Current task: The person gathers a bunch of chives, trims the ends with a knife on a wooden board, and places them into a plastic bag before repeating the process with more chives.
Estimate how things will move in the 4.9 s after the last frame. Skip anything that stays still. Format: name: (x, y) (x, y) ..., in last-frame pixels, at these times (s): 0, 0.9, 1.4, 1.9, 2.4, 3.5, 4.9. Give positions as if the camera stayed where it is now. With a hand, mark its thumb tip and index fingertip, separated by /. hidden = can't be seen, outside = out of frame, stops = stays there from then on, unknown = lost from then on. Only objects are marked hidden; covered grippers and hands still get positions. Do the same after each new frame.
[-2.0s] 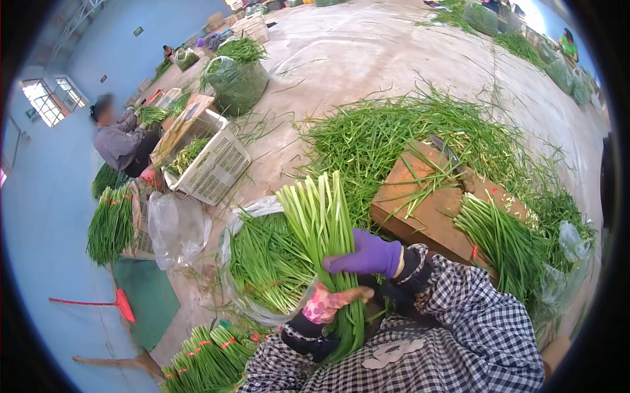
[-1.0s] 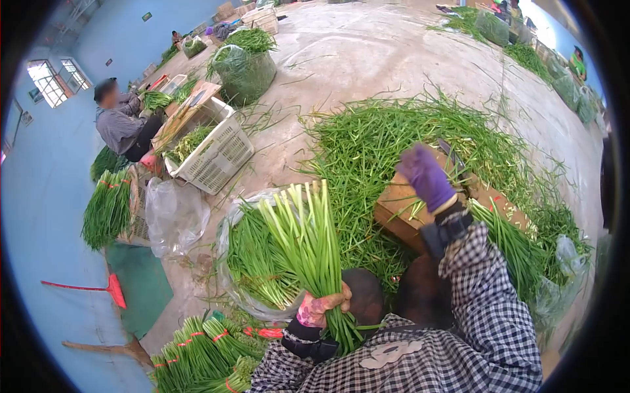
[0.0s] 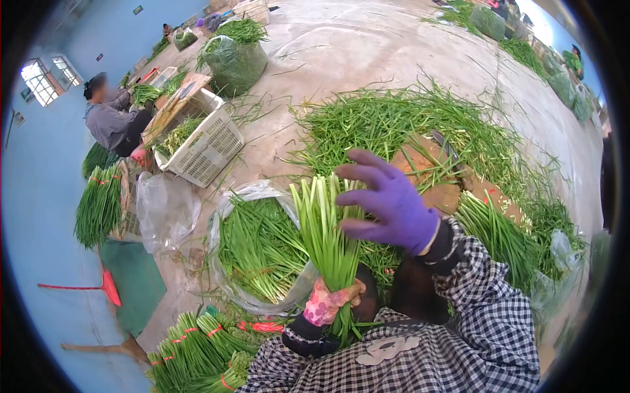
bunch of trimmed green chives: (331, 246) (328, 246) (334, 251) (338, 250) (337, 254) (355, 250) (362, 252)
left hand: (358, 286)/(358, 283) (355, 288)/(353, 283) (364, 284)/(361, 280) (365, 287)/(362, 283) (364, 292)/(361, 288) (371, 288)/(367, 277) (367, 294)/(364, 267)
right hand: (352, 219)/(354, 193) (375, 196)/(368, 193) (350, 219)/(357, 206) (375, 203)/(371, 219) (484, 97)/(474, 85) (361, 194)/(365, 191) (361, 194)/(358, 187)

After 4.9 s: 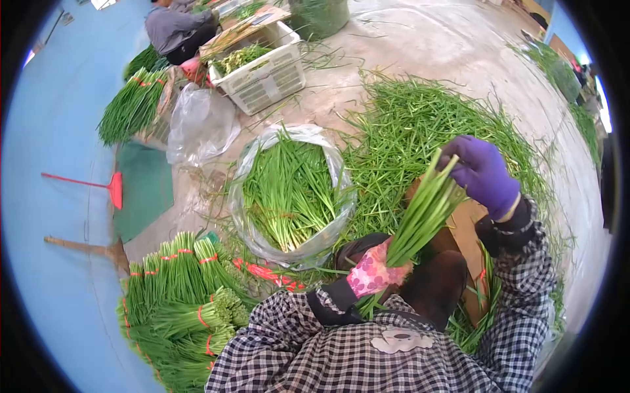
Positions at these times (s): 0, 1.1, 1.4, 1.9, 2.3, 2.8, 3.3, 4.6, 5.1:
bunch of trimmed green chives: (415, 228) (391, 236) (391, 221) (419, 86) (515, 145) (532, 269) (516, 269) (507, 252) (507, 252)
left hand: (405, 272)/(410, 244) (368, 203)/(367, 170) (402, 147)/(395, 111) (411, 22)/outside (509, 74)/(496, 43) (521, 237)/(539, 222) (500, 263)/(524, 242) (315, 184)/(288, 168) (293, 238)/(276, 242)
right hand: (448, 168)/(446, 160) (396, 247)/(385, 224) (379, 260)/(368, 235) (444, 191)/(469, 119) (518, 183)/(533, 161) (530, 271)/(534, 265) (512, 269)/(515, 263) (520, 267)/(536, 246) (492, 240)/(501, 212)

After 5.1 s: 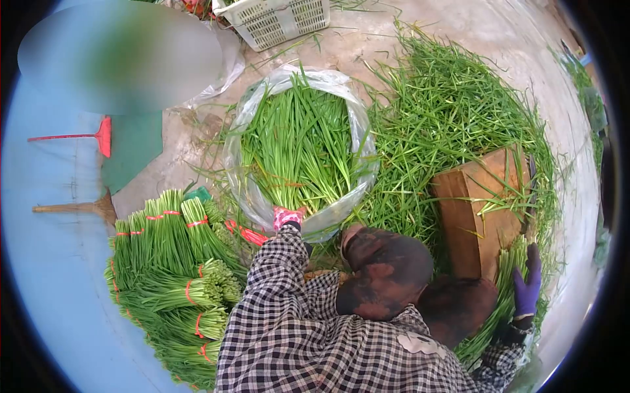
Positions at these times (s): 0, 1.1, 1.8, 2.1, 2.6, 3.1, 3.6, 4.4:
bunch of long leafy chives: hidden (342, 139) (392, 168) (413, 175) (437, 164) (428, 176) (429, 178) (432, 181)
dark-bladed knife: (532, 187) (532, 187) (532, 187) (532, 187) (539, 195) (519, 184) (494, 202) (489, 180)
left hand: (299, 208)/(278, 209) (379, 205)/(382, 200) (413, 211)/(442, 188) (439, 207)/(454, 189) (465, 185)/(468, 169) (464, 184)/(462, 171) (467, 178)/(465, 174) (459, 187)/(459, 171)
right hand: (518, 271)/(534, 245) (353, 188)/(352, 184) (435, 203)/(426, 225) (514, 198)/(515, 201) (541, 202)/(545, 198) (525, 220)/(524, 210) (497, 236)/(501, 226) (485, 221)/(491, 214)

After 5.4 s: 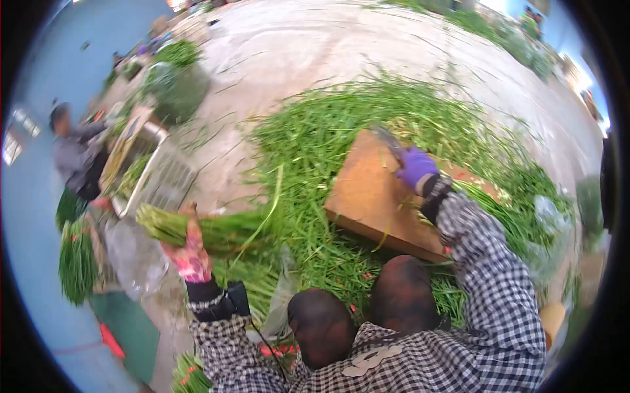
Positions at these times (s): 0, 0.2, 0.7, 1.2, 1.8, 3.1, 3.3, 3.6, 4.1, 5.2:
bunch of long leafy chives: (217, 233) (199, 225) (251, 224) (269, 220) (286, 203) (351, 163) (355, 161) (378, 145) (372, 144) (208, 231)
left hand: (196, 218)/(177, 207) (145, 225)/(145, 216) (214, 212)/(193, 210) (206, 232)/(212, 223) (215, 226)/(223, 216) (263, 205)/(275, 194) (282, 197)/(298, 189) (304, 195)/(320, 190) (272, 202)/(263, 197) (213, 214)/(223, 211)
right hand: (401, 168)/(401, 157) (381, 212)/(379, 215) (311, 268)/(302, 245) (313, 259)/(302, 236) (318, 250)/(314, 230) (343, 174)/(338, 147) (344, 163)/(340, 140) (374, 92)/(370, 92) (368, 118)/(362, 113) (314, 225)/(313, 183)

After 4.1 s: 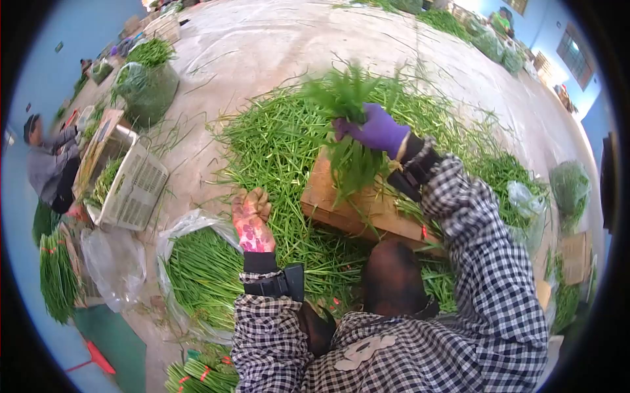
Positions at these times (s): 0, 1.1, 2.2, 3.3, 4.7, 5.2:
bunch of long leafy chives: (351, 133) (191, 227) (194, 263) (202, 254) (206, 242) (199, 247)
left hand: (252, 195)/(242, 191) (195, 209)/(205, 206) (138, 263)/(151, 267) (165, 245)/(179, 248) (156, 241)/(170, 244) (149, 247)/(164, 246)
right hand: (347, 108)/(341, 103) (297, 215)/(293, 174) (288, 246)/(278, 226) (261, 217)/(253, 216) (262, 260)/(255, 254) (281, 260)/(282, 232)

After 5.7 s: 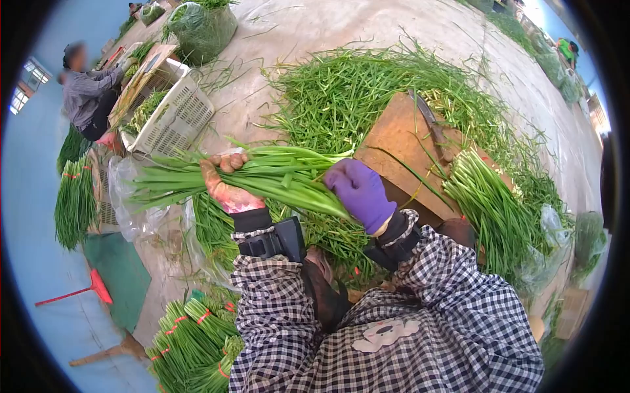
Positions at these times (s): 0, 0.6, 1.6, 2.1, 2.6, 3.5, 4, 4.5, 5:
bunch of long leafy chives: (254, 177) (248, 178) (252, 184) (253, 186) (258, 186) (247, 185) (254, 186) (250, 185) (259, 202)
left hand: (200, 162)/(217, 165) (194, 163)/(213, 167) (201, 163)/(216, 176) (184, 175)/(201, 175) (187, 170)/(207, 177) (177, 181)/(196, 183) (185, 173)/(204, 177) (178, 179)/(196, 179) (277, 198)/(295, 171)
right hand: (332, 177)/(331, 176) (334, 196)/(341, 179) (338, 188)/(339, 175) (370, 148)/(362, 136) (351, 175)/(347, 167) (362, 209)/(366, 210) (339, 185)/(331, 174) (371, 219)/(374, 216) (365, 168)/(310, 164)

